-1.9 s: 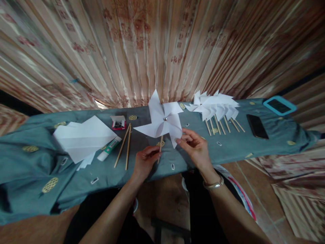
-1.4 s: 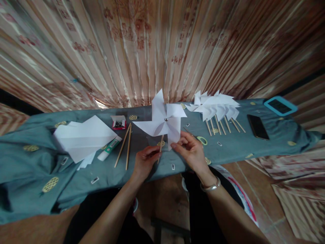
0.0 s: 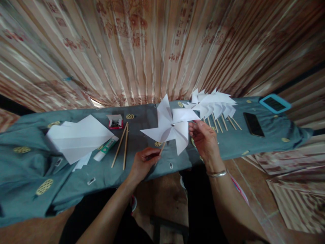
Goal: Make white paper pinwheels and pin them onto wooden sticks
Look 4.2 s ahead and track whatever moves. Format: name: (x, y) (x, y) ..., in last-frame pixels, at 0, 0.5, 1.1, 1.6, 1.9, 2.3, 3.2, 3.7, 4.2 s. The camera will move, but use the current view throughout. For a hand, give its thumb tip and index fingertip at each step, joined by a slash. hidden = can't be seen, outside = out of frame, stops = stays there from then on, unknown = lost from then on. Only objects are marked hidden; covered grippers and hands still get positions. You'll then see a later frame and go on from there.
left hand: (161, 157)/(161, 153) (162, 159)/(162, 155) (161, 157)/(160, 152) (160, 156)/(160, 151) (161, 158)/(161, 153) (165, 162)/(163, 156) (164, 161)/(163, 155) (165, 163)/(164, 157) (166, 167)/(166, 161)
right hand: (198, 122)/(196, 122) (197, 122)/(199, 118) (193, 125)/(192, 123) (181, 133)/(176, 130) (185, 131)/(179, 130) (187, 128)/(181, 126) (176, 132)/(174, 127) (186, 125)/(176, 125) (181, 126)/(176, 123)

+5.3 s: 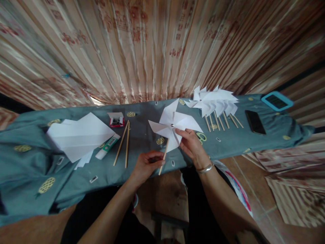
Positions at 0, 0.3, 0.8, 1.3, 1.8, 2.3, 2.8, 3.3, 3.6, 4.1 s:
white paper pinwheel on a wooden stick: (172, 127) (172, 127) (168, 123) (169, 122) (166, 122) (169, 123) (167, 121) (165, 121) (170, 124) (168, 124)
left hand: (167, 162)/(166, 157) (165, 161)/(165, 156) (162, 157)/(162, 152) (162, 156)/(162, 152) (159, 156)/(159, 151) (161, 157)/(161, 152) (159, 155)/(160, 150) (159, 154)/(159, 150) (161, 158)/(161, 153) (160, 156)/(160, 152)
right hand: (174, 130)/(174, 126) (175, 129)/(174, 128) (171, 139)/(171, 129) (167, 141)/(166, 132) (196, 123)/(197, 121) (187, 128)/(190, 119) (180, 132)/(183, 123) (180, 131)/(178, 125) (199, 117)/(191, 116) (199, 120)/(194, 118)

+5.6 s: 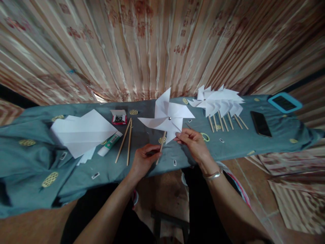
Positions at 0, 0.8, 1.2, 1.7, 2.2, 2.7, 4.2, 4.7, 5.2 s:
white paper pinwheel on a wooden stick: (170, 120) (170, 120) (169, 120) (166, 118) (166, 119) (178, 129) (185, 140) (183, 138) (182, 136)
left hand: (162, 154)/(162, 149) (162, 153)/(161, 149) (161, 153)/(161, 149) (163, 154)/(161, 148) (161, 154)/(160, 148) (165, 161)/(165, 157) (165, 167)/(167, 165) stops
right hand: (175, 134)/(176, 133) (169, 136)/(171, 139) (168, 137)/(168, 137) (181, 128)/(175, 132) (201, 121)/(195, 126) (191, 124)/(190, 123) (187, 132)/(188, 118) (183, 132)/(184, 119) (186, 128)/(186, 117)

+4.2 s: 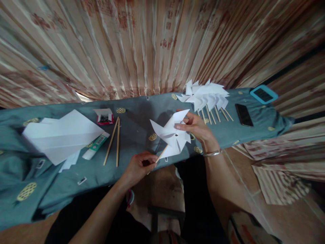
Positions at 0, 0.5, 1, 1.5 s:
white paper pinwheel on a wooden stick: (175, 136) (173, 135) (172, 133) (163, 117)
left hand: (156, 164)/(158, 163) (157, 164)/(159, 162) (157, 163)/(158, 160) (155, 153)/(155, 148)
right hand: (175, 128)/(176, 114) (172, 128)/(172, 115) (174, 124)/(175, 113) (182, 118)/(179, 112)

